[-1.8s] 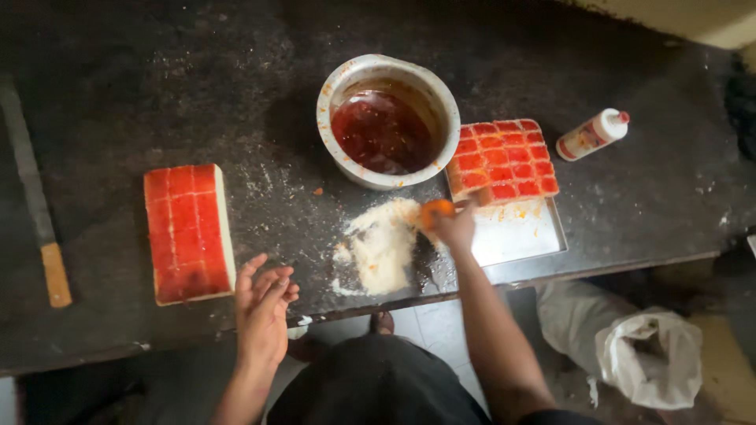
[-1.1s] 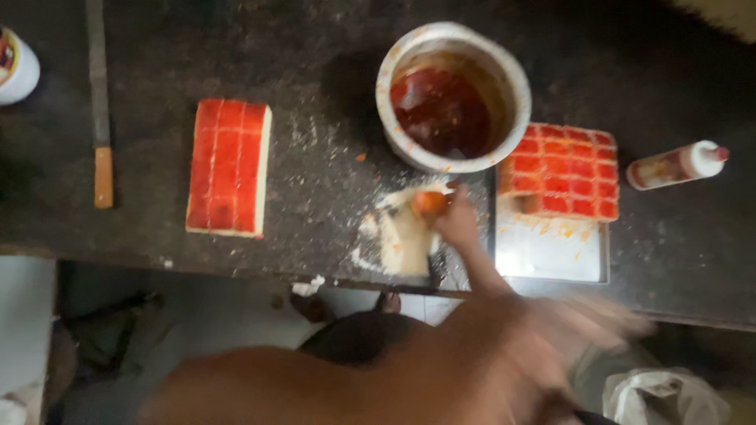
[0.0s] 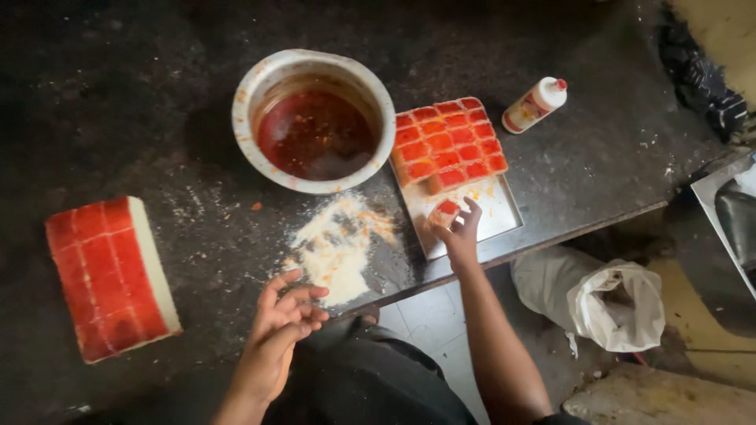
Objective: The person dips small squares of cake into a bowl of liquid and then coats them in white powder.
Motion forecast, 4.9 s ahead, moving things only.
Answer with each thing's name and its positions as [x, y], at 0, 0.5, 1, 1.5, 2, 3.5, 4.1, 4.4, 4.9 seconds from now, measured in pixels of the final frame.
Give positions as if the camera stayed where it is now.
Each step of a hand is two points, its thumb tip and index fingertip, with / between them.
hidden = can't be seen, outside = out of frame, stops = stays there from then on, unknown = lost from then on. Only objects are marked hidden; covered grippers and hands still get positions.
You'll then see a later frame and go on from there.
red-topped cake square: [444, 215] [432, 194] [437, 182] stops
red-topped cake square: [152, 319] [152, 319] [152, 319] [156, 322] [316, 131] hidden [328, 101] [345, 95] [371, 194]
left hand: [306, 328]/[298, 274] [389, 298]/[369, 251] [249, 322]/[221, 301] [109, 397]/[84, 379] [151, 332]/[140, 319] [185, 340]/[142, 318] [179, 342]/[134, 321] [180, 333]/[137, 310] [177, 340]/[144, 309]
right hand: [433, 229]/[460, 199] [430, 209]/[453, 188] [314, 275]/[315, 232] [146, 342]/[137, 301] [318, 141]/[313, 105] [326, 152]/[304, 123] [338, 109]/[327, 80] [352, 96]/[342, 77] [374, 197]/[390, 175]

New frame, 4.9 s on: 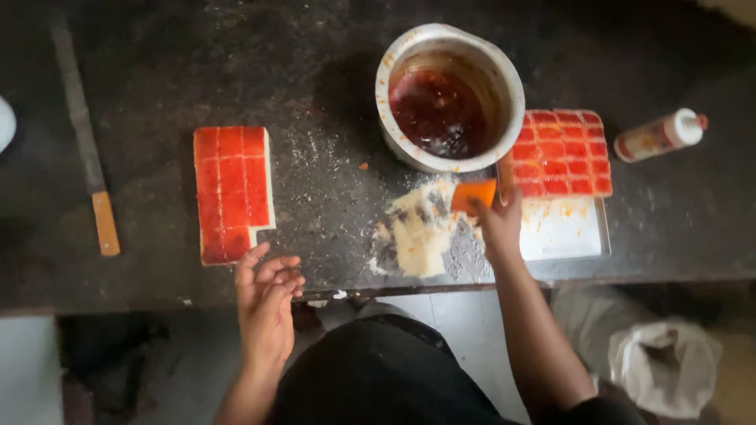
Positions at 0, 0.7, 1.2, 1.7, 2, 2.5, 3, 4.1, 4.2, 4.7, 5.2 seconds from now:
red-topped cake square: [474, 196] [407, 223] [406, 223] [413, 229] [530, 232] [605, 210] stops
red-topped cake square: [259, 210] [259, 210] [259, 210] [259, 210] [259, 210] [259, 210] [259, 210] [442, 146] [439, 142] [433, 127] [427, 134]
left hand: [285, 282]/[264, 246] [271, 285]/[265, 249] [307, 288]/[292, 254] [337, 297]/[320, 261] [359, 277]/[346, 243] [447, 263]/[437, 228] [368, 268]/[346, 244] [292, 266]/[269, 240] [297, 265]/[274, 239] [303, 249]/[282, 221] [302, 245]/[281, 217]
right hand: [473, 200]/[492, 182] [409, 226]/[424, 212] [400, 233]/[422, 202] [406, 240]/[425, 201] [530, 237]/[535, 213] [585, 218]/[619, 210] [447, 234]/[455, 205] [446, 149]/[445, 111] [448, 141]/[447, 102] [436, 142]/[444, 99] [441, 142]/[419, 105]

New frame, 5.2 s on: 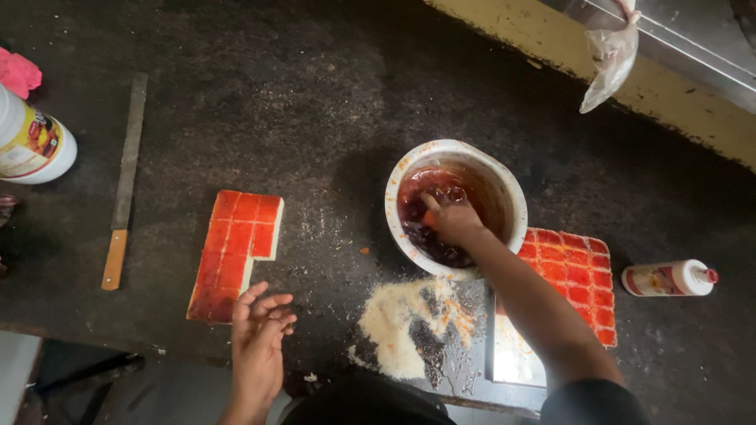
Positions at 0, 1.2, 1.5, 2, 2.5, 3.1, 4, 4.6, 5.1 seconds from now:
red-topped cake square: [429, 218] [456, 198] [372, 303] [382, 300] [395, 295] [540, 316] [586, 317] [565, 328] [581, 312]
left hand: [277, 318]/[263, 286] [271, 343]/[262, 304] [258, 342]/[258, 306] [263, 341]/[267, 303] [312, 347]/[310, 309] [386, 347]/[385, 311] [394, 348]/[390, 310] [409, 337]/[409, 300] [411, 338]/[405, 300]
right hand: [442, 228]/[424, 191] [468, 199]/[480, 188] [380, 306]/[394, 274] [374, 314]/[399, 292] [401, 295]/[424, 272] [527, 318]/[561, 310] [565, 314]/[617, 326] [547, 330]/[597, 340] [556, 319]/[599, 324]

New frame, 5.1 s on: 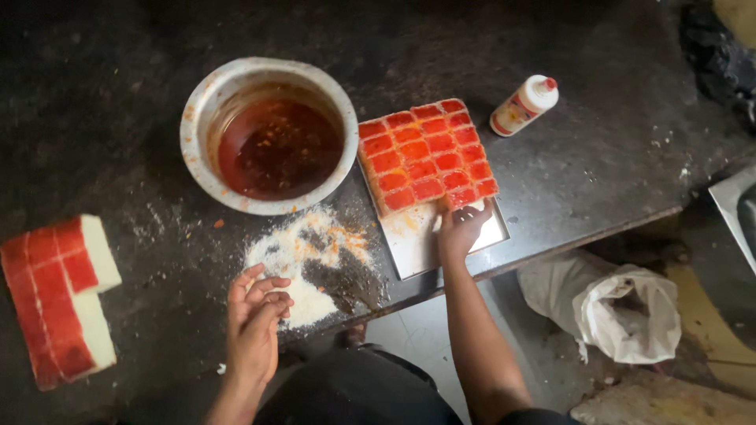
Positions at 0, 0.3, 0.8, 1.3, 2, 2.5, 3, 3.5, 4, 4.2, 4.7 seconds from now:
red-topped cake square: [80, 272] [80, 272] [100, 260] [202, 165] [286, 154] [267, 158] [268, 149] [256, 142] [255, 118] [262, 177] [301, 277]
left hand: [279, 303]/[261, 269] [224, 328]/[198, 299] [89, 409]/[66, 386] [74, 393]/[43, 366] [122, 372]/[86, 349] [104, 369]/[71, 342] [83, 376]/[50, 348] [76, 378]/[42, 347] [63, 374]/[45, 335] [71, 377]/[60, 338] [126, 346]/[125, 307]
right hand: [448, 213]/[484, 200] [370, 237]/[393, 220] [126, 272]/[113, 225] [226, 187]/[228, 134] [291, 173]/[289, 123] [280, 178]/[276, 133] [269, 158]/[283, 116] [272, 138]/[275, 109] [268, 123]/[266, 100] [278, 182]/[283, 160] [305, 277]/[321, 259]

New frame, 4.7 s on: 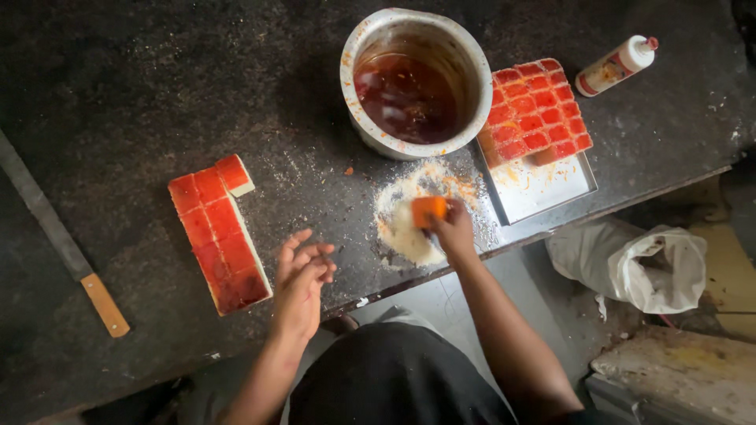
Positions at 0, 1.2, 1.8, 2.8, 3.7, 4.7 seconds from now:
red-topped cake square: [429, 213] [414, 203] [558, 158] stops
red-topped cake square: [233, 172] [233, 172] [233, 172] [233, 172] [426, 93] [418, 112]
left hand: [318, 265]/[307, 232] [379, 259]/[355, 227] [429, 229]/[412, 199] [383, 245]/[360, 220] [303, 291]/[276, 268] [317, 293]/[284, 269]
right hand: [429, 214]/[440, 198] [411, 206]/[417, 174] [524, 173]/[559, 157] [407, 210]/[414, 178] [417, 96]/[432, 54] [418, 101]/[422, 57]

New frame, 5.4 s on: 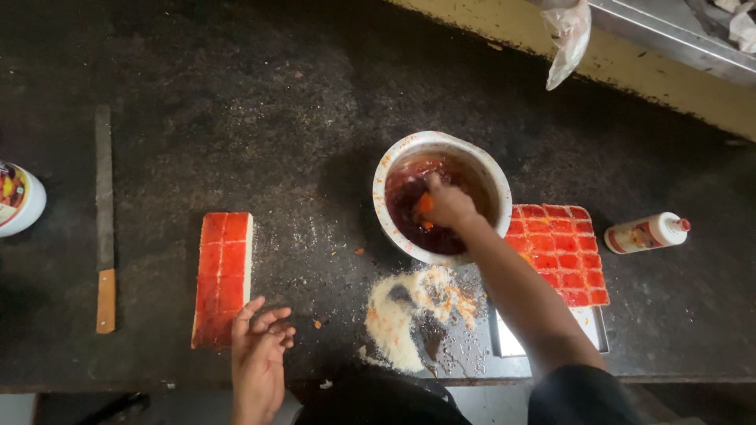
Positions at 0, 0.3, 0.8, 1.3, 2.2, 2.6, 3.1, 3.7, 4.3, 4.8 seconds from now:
red-topped cake square: [424, 205] [432, 200] [448, 189] [466, 175] [434, 341] [391, 296] [386, 288] [393, 293] [536, 307] [520, 303]
left hand: [274, 332]/[260, 300] [276, 331]/[262, 297] [277, 332]/[263, 301] [269, 330]/[254, 300] [259, 345]/[252, 307] [285, 337]/[283, 302] [308, 339]/[298, 304] [331, 355]/[314, 321] [381, 332]/[375, 296] [415, 326]/[409, 290]
right hand: [424, 206]/[436, 174] [419, 215]/[416, 185] [426, 215]/[416, 178] [481, 179]/[487, 155] [434, 338]/[455, 323] [386, 303]/[405, 286] [374, 307]/[396, 274] [384, 302]/[405, 263] [523, 311]/[528, 297] [505, 315]/[535, 302]

